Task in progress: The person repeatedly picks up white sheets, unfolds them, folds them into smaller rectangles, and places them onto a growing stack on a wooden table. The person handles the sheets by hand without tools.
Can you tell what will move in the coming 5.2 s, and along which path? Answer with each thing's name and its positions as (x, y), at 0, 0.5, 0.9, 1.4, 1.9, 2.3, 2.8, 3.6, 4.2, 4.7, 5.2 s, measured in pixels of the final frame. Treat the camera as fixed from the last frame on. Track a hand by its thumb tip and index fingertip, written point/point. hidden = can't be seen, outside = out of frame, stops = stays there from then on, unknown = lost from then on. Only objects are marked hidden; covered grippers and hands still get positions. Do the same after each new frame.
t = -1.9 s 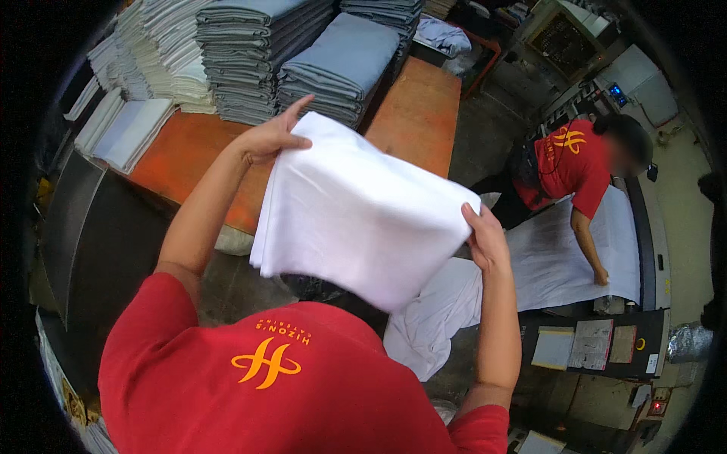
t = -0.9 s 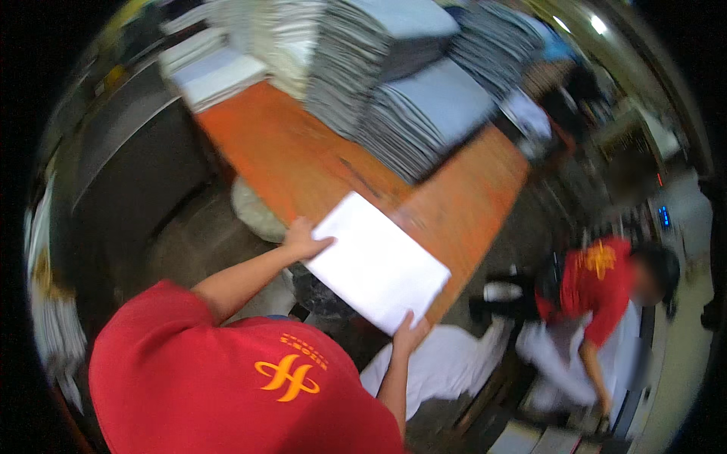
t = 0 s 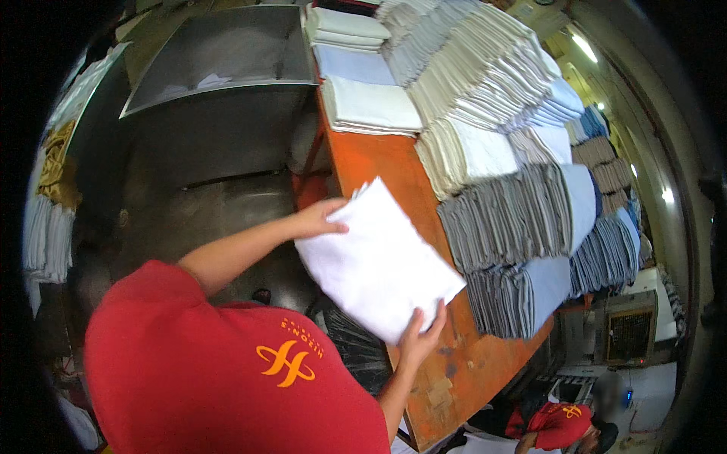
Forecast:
white sheet: (377, 261) (355, 119) (370, 33) outside (483, 5) (481, 5) outside hidden hidden hidden hidden
left hand: (347, 232)/(353, 209) (326, 116)/(326, 105) (331, 48)/(327, 45) outside (481, 3)/(481, 5) (478, 4)/(475, 6) (442, 4)/(443, 6) (370, 292)/(371, 306) (411, 426)/(426, 419) (430, 441)/(445, 438) (430, 439)/(441, 426)
right hand: (421, 314)/(444, 304) (417, 159)/(429, 147) (414, 65)/(421, 54) outside (498, 5)/(508, 3) (486, 18)/(494, 13) (464, 19)/(463, 6) (265, 361)/(279, 378) (275, 438)/(278, 444) (319, 449)/(316, 448) (345, 437)/(346, 436)

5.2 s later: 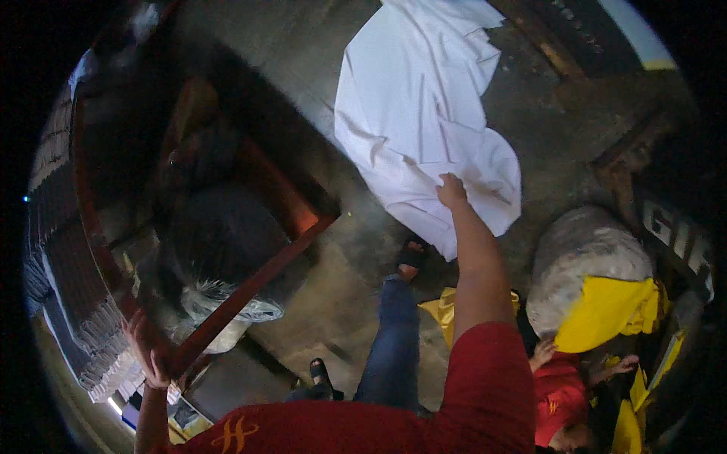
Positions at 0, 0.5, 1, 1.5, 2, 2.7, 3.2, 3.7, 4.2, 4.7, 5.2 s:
white sheet: (423, 119) (423, 127) (393, 133) outside (255, 443) (261, 435) (233, 452) (253, 416) (286, 435) outside outside
left hand: (156, 351)/(142, 316) (150, 358)/(143, 328) (158, 347)/(142, 325) outside (191, 436)/(189, 430) outside/(202, 453) outside unknown
right hand: (436, 187)/(440, 178) (439, 185)/(441, 185) (324, 335)/(320, 329) outside outside (353, 430)/(357, 422) (253, 385)/(254, 377) (246, 414)/(247, 408) outside unknown

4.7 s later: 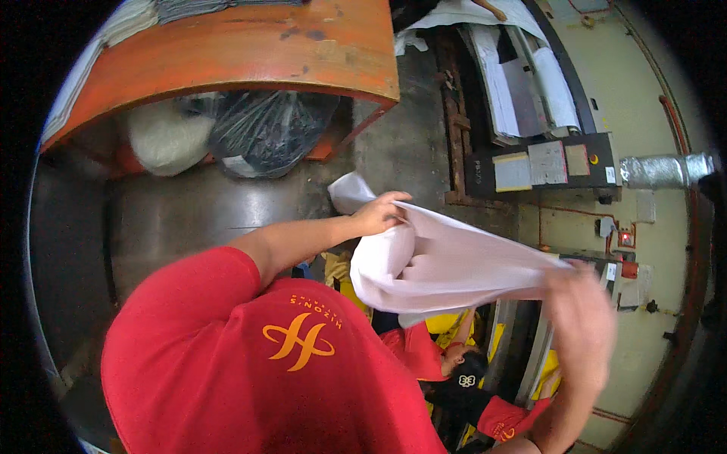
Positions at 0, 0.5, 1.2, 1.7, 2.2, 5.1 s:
white sheet: (437, 263) (519, 269) (381, 112) (363, 108) (379, 195) (253, 169)
left hand: (394, 223)/(400, 221) (435, 228)/(438, 223) (242, 34)/(238, 32) (173, 105)/(165, 105) (197, 164)/(195, 158) unknown
right hand: (554, 311)/(552, 285) (681, 238)/(684, 226) (556, 127)/(560, 127) (565, 96)/(565, 90) (548, 143)/(544, 130) (420, 185)/(416, 177)

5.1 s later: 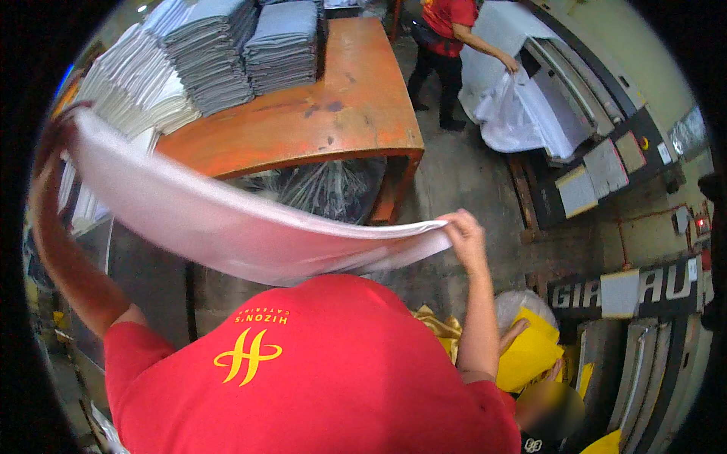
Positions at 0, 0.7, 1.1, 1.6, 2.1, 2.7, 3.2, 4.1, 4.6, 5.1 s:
white sheet: (250, 233) (319, 282) (323, 255) (321, 187) (323, 140) (366, 122) (365, 74) (360, 115) (358, 115) (374, 31)
left hand: (80, 125)/(88, 96) (161, 183)/(155, 170) (320, 152)/(336, 143) (248, 85)/(259, 95) (226, 106)/(217, 88) (283, 79)/(277, 71) (315, 19)/(312, 14) (322, 112)/(310, 114) (324, 108)/(321, 113) outside
right hand: (448, 226)/(442, 220) (491, 132)/(497, 122) (328, 187)/(314, 182) (426, 238)/(416, 231) (437, 65)/(442, 54) (434, 58)/(444, 56) (421, 17)/(430, 16) (402, 109)/(409, 110) (397, 101)/(393, 111) outside

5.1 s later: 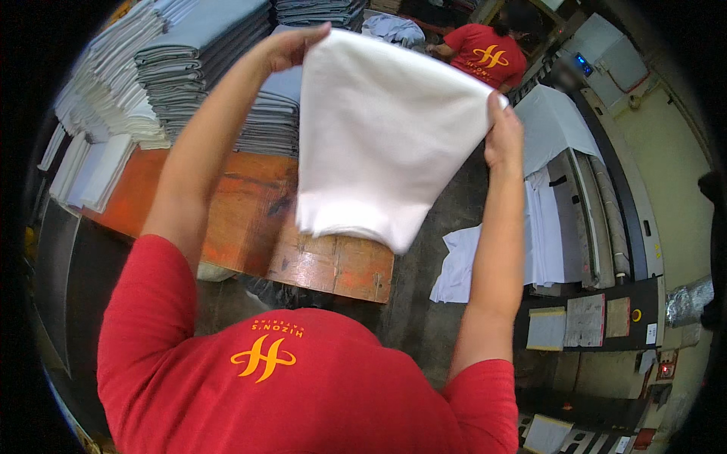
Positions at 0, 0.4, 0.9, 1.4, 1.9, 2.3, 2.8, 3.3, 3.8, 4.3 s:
white sheet: (381, 136) (368, 153) (335, 249) (338, 238) (341, 253) (312, 273) (175, 299) (104, 260) (71, 214) hidden
left hand: (330, 31)/(327, 45) (271, 142)/(279, 145) (249, 265)/(251, 250) (287, 228)/(280, 213) (291, 270)/(278, 261) (272, 306)/(275, 297) (157, 326)/(156, 308) (99, 289)/(98, 277) (65, 241)/(65, 238) unknown
right hand: (493, 95)/(482, 95) (448, 209)/(444, 201) (397, 320)/(402, 299) (387, 264)/(392, 260) (395, 275)/(403, 273) (369, 263)/(369, 266) (197, 276)/(201, 265) (109, 229)/(113, 221) (73, 182)/(76, 175) unknown

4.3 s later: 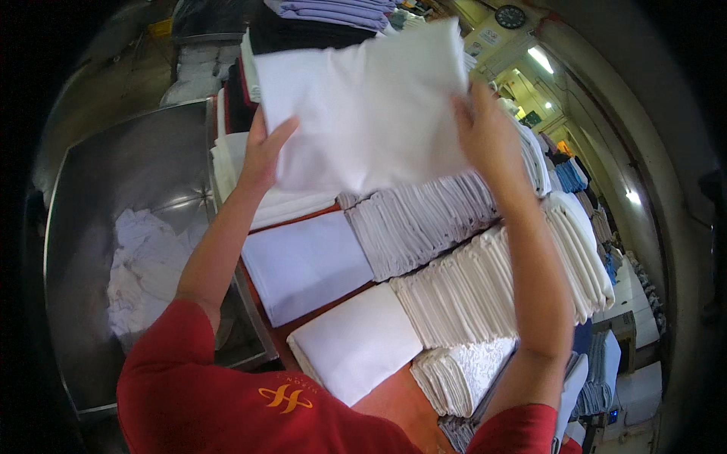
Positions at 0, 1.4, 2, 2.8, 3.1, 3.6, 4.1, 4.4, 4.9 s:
white sheet: (363, 111) (409, 118) (407, 118) hidden hidden hidden hidden hidden hidden
left hand: (294, 122)/(287, 101) (375, 102)/(358, 95) (358, 100)/(341, 105) outside outside outside outside outside outside
right hand: (456, 101)/(468, 87) (407, 145)/(412, 130) (393, 154)/(400, 131) outside outside outside outside outside outside

